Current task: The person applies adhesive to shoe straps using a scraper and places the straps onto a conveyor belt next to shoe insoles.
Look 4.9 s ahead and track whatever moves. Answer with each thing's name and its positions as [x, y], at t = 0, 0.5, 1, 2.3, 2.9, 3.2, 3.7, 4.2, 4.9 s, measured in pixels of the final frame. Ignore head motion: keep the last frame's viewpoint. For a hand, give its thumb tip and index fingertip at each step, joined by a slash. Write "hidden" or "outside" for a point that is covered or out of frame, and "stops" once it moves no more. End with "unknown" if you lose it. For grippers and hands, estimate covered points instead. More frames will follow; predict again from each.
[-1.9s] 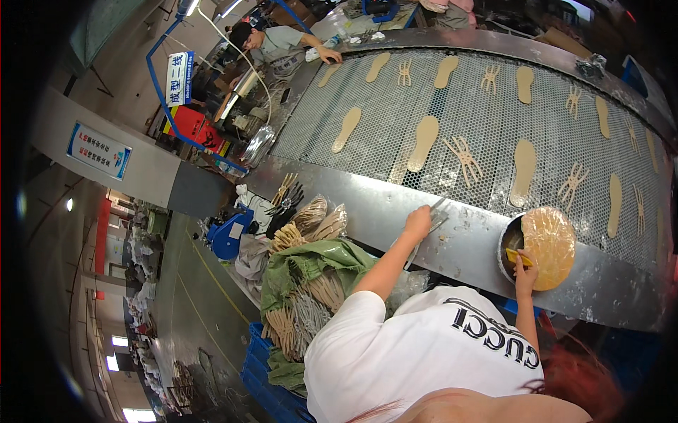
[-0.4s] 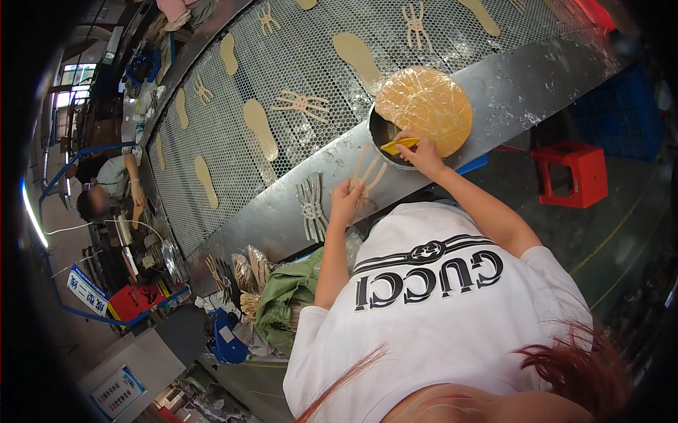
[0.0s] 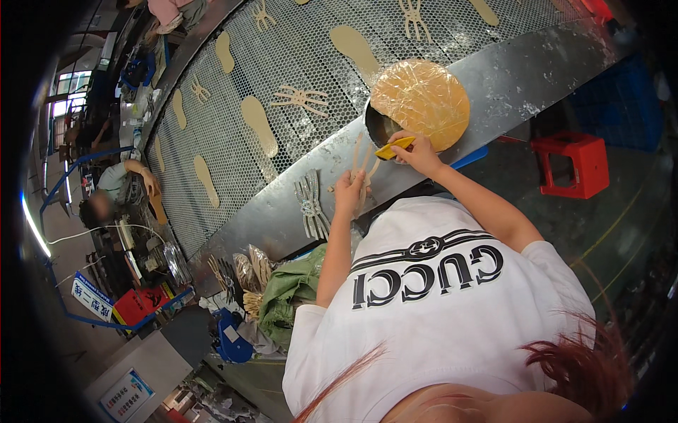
yellow scraper: [395, 147] [403, 137] [393, 145] [373, 159] [355, 167] [349, 169] [357, 162] [355, 169] [367, 174]
beige and silver shoe strap: [358, 182] [355, 185] [357, 191] [315, 187] [294, 194] [305, 194] [293, 196] [295, 198] [225, 172]
left hand: [363, 171]/[364, 176] [356, 180]/[357, 183] [364, 186]/[364, 191] [321, 177]/[321, 171] [308, 186]/[309, 183] [320, 183]/[321, 183] [305, 187]/[308, 186] [308, 187]/[310, 186] [235, 182]/[243, 181]
right hand: [394, 148]/[392, 143] [402, 139]/[400, 135] [393, 145]/[391, 141] [373, 161]/[370, 156] [357, 165]/[356, 161] [352, 167]/[351, 163] [355, 164]/[356, 160] [356, 168]/[355, 164] [364, 174]/[363, 170]

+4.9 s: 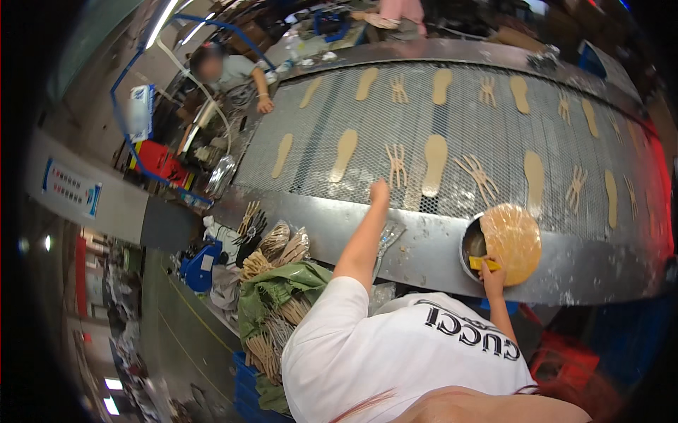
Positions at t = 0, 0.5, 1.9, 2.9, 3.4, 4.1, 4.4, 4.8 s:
yellow scraper: [483, 263] [488, 260] [486, 261] [478, 259] [469, 255] [463, 251] stops
beige and silver shoe strap: [396, 166] [418, 163] stops
beige and silver shoe strap: [386, 239] [386, 239] [383, 247] [386, 237] [384, 231] [370, 231] [366, 229] [364, 226]
left hand: [378, 176]/[380, 182] [432, 252]/[426, 231] [405, 249]/[403, 223] [379, 242]/[380, 233] [372, 229]/[374, 222] [368, 227]/[367, 219] [366, 239]/[368, 219] [366, 237]/[365, 216]
right hand: [481, 262]/[483, 259] [488, 259]/[490, 255] [491, 259]/[489, 255] [483, 256]/[482, 252] [472, 252]/[471, 249] [468, 247]/[468, 243] stops

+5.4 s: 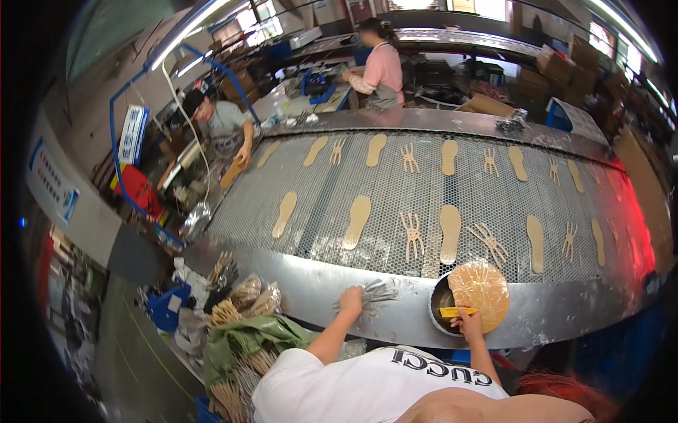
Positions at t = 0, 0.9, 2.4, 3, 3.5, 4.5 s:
beige and silver shoe strap: [364, 296] [366, 298] [403, 314] [401, 312] [396, 303] [396, 313]
left hand: [359, 295]/[359, 294] [373, 301]/[362, 295] [403, 317]/[401, 309] [403, 305]/[396, 308] [399, 302]/[394, 303] [394, 317]/[399, 313]
right hand: [460, 309]/[459, 306] [463, 309]/[462, 306] [450, 322]/[449, 316] stops

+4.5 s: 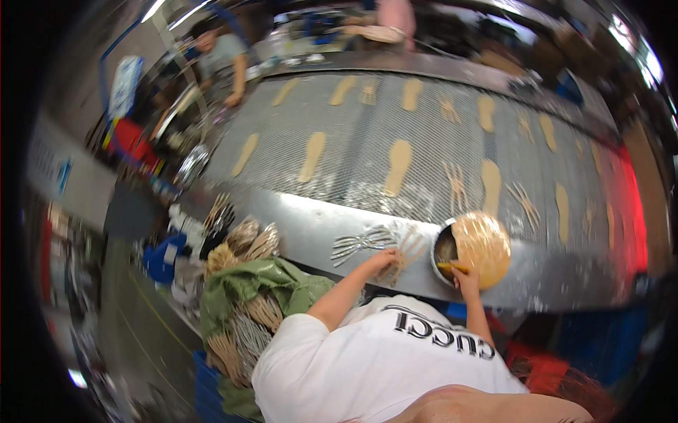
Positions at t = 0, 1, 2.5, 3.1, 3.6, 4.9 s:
yellow scraper: [452, 266] [444, 257] [442, 252] [443, 259] [448, 253] [444, 259]
beige and silver shoe strap: [399, 257] [386, 258] [379, 265] [379, 238] [380, 246] [381, 248]
left hand: [396, 261]/[402, 257] [401, 256]/[400, 251] [393, 264]/[394, 258] [393, 240]/[391, 234] [395, 246]/[392, 240] [396, 248]/[392, 243]
right hand: [453, 270]/[452, 265] [443, 258]/[444, 252] [442, 253]/[444, 250] [443, 262]/[444, 256] [450, 254]/[452, 249] [443, 258]/[444, 255]

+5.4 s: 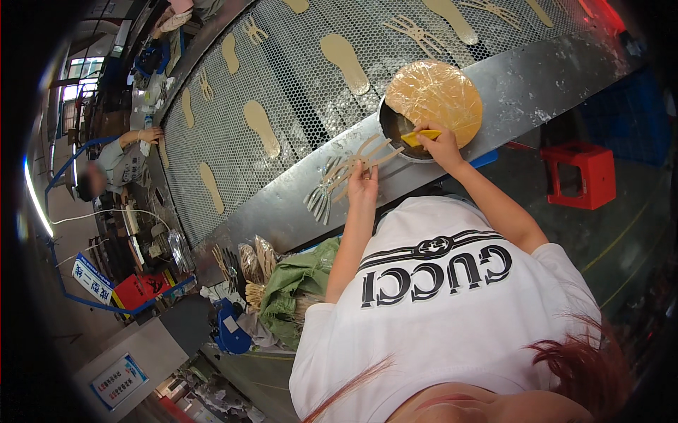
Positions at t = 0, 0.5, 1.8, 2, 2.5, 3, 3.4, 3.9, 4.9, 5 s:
yellow scraper: [418, 136] [411, 144] [438, 126] [441, 129] [421, 139] [420, 141] [410, 137] stops
beige and silver shoe strap: [357, 163] [353, 162] [326, 67] stops
beige and silver shoe strap: [325, 188] [325, 188] [325, 188] [327, 185] [326, 186] [342, 182] [363, 181] [356, 187] [364, 176] [367, 174]
left hand: [359, 161]/[354, 159] [352, 163]/[349, 161] [349, 196]/[330, 183] [342, 190]/[327, 179] [337, 190]/[320, 181] [348, 186]/[342, 181] [370, 183]/[365, 176] [364, 191]/[356, 186] [373, 183]/[363, 178] [376, 180]/[365, 174]
right hand: [418, 138]/[415, 134] [412, 143]/[409, 138] [440, 126]/[439, 121] [441, 127]/[440, 122] [425, 137]/[422, 129] [423, 143]/[421, 135] [414, 135]/[412, 129] stops

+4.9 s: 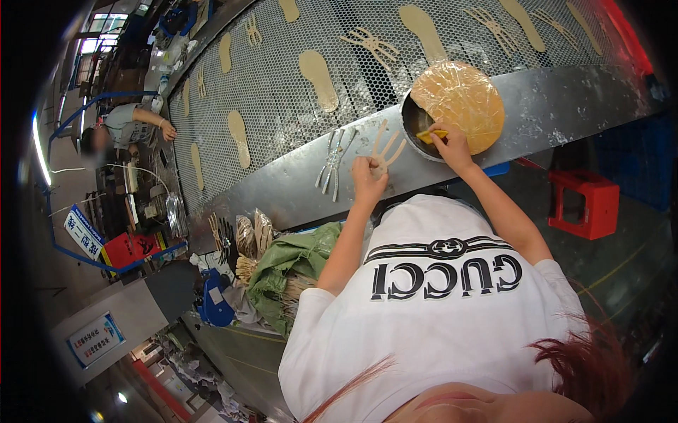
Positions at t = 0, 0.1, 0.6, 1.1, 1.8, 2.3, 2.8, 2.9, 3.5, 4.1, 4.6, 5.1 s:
yellow scraper: [430, 135] [429, 137] [424, 135] [430, 140] [430, 138] [421, 140] [431, 144] [432, 142] [430, 140] [443, 141] [434, 138] [439, 136]
beige and silver shoe strap: [378, 164] [381, 163] [381, 161] [363, 152] [354, 163] [374, 157] [366, 151] [367, 151] [356, 147] [316, 78] stops
beige and silver shoe strap: [334, 160] [334, 160] [334, 160] [334, 160] [334, 160] [334, 160] [334, 160] [334, 160] [334, 160] [334, 160] [332, 159] [375, 156]
left hand: [384, 173]/[375, 166] [388, 171]/[378, 163] [390, 171]/[380, 163] [366, 157]/[364, 146] [358, 164]/[356, 160] [375, 157]/[374, 154] [369, 152]/[367, 148] [371, 151]/[368, 147] [360, 148]/[355, 143] [335, 141]/[317, 134] [336, 157]/[334, 153] [381, 158]/[380, 147]

